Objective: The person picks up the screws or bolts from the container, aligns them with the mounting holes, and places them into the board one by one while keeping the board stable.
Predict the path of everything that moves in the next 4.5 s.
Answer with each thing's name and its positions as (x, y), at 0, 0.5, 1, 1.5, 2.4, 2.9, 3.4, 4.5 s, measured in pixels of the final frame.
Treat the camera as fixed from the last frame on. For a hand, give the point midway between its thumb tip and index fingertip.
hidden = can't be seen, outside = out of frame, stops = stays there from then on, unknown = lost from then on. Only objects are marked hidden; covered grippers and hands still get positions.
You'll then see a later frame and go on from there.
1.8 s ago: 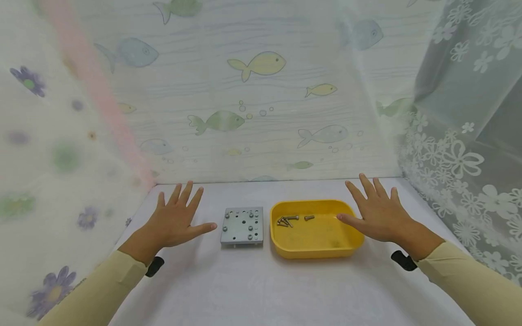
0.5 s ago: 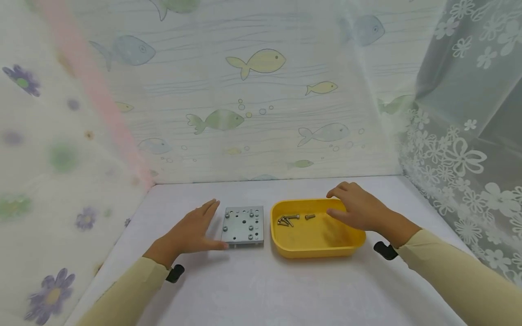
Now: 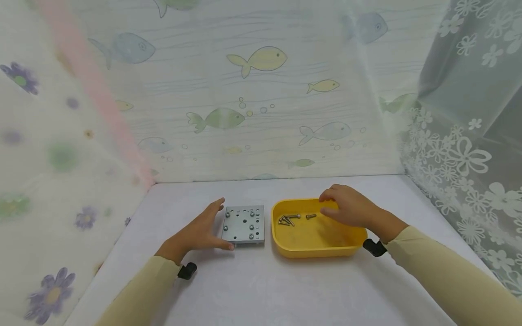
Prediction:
short silver bolt: (311, 216) (311, 216) (311, 216) (310, 216) hidden hidden (304, 212) (291, 197)
left hand: (228, 222) (230, 222) (229, 224) (229, 230) (228, 234) stops
right hand: (317, 208) (313, 209) (309, 210) (305, 213) (306, 220) (306, 219) (304, 211) (288, 198)

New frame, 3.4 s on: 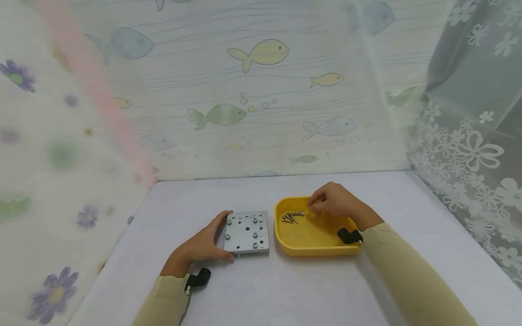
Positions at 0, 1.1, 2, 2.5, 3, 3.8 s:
short silver bolt: (308, 209) (294, 194) (264, 208) (253, 217) (248, 219) (246, 225)
right hand: (307, 209) (291, 196) (262, 211) (251, 218) (247, 220) (243, 223)

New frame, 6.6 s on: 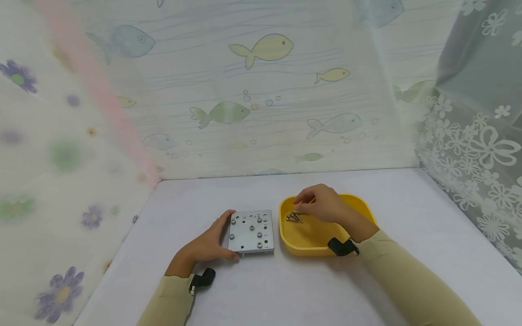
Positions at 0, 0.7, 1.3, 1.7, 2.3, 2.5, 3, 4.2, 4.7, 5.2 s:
long silver bolt: (303, 213) (303, 213) (303, 213) (302, 214) (303, 216) (303, 217) (303, 213) (295, 203) (284, 210) (279, 217)
right hand: (292, 207) (305, 209) (304, 214) (305, 217) (306, 218) (308, 217) (307, 212) (299, 200) (287, 205) (280, 213)

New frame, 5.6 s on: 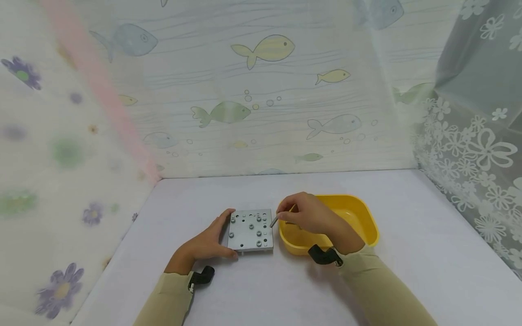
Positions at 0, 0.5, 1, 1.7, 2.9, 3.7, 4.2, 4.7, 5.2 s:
long silver bolt: (274, 221) (270, 227) (267, 231) (266, 235) (265, 237) (266, 238) hidden hidden hidden
right hand: (276, 217) (271, 222) (268, 225) (266, 229) (262, 234) (261, 239) stops

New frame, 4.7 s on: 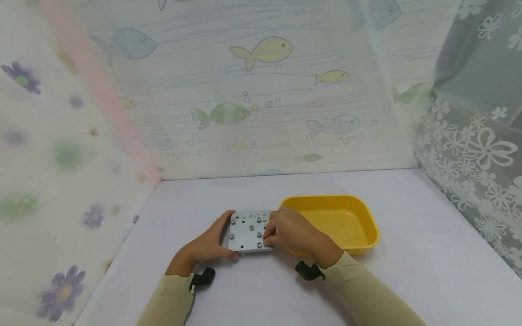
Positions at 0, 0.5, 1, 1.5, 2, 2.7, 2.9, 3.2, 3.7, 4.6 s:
right hand: (262, 244) (260, 240) (262, 233) (273, 218) (280, 208) (295, 202) (298, 203) (300, 207) (299, 213) (287, 221)

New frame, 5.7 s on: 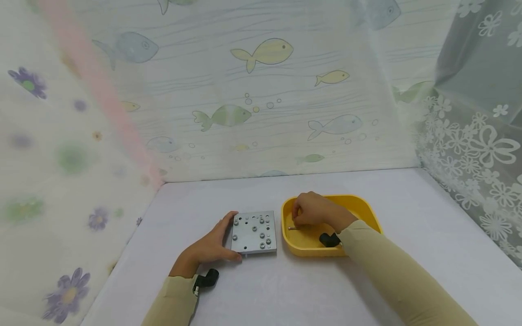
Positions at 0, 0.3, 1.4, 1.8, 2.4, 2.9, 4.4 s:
small silver screw: hidden hidden (289, 205) (285, 206) (275, 215) (263, 222) (246, 238)
right hand: (292, 223) (291, 220) (287, 207) (284, 207) (273, 215) (262, 223) (245, 238)

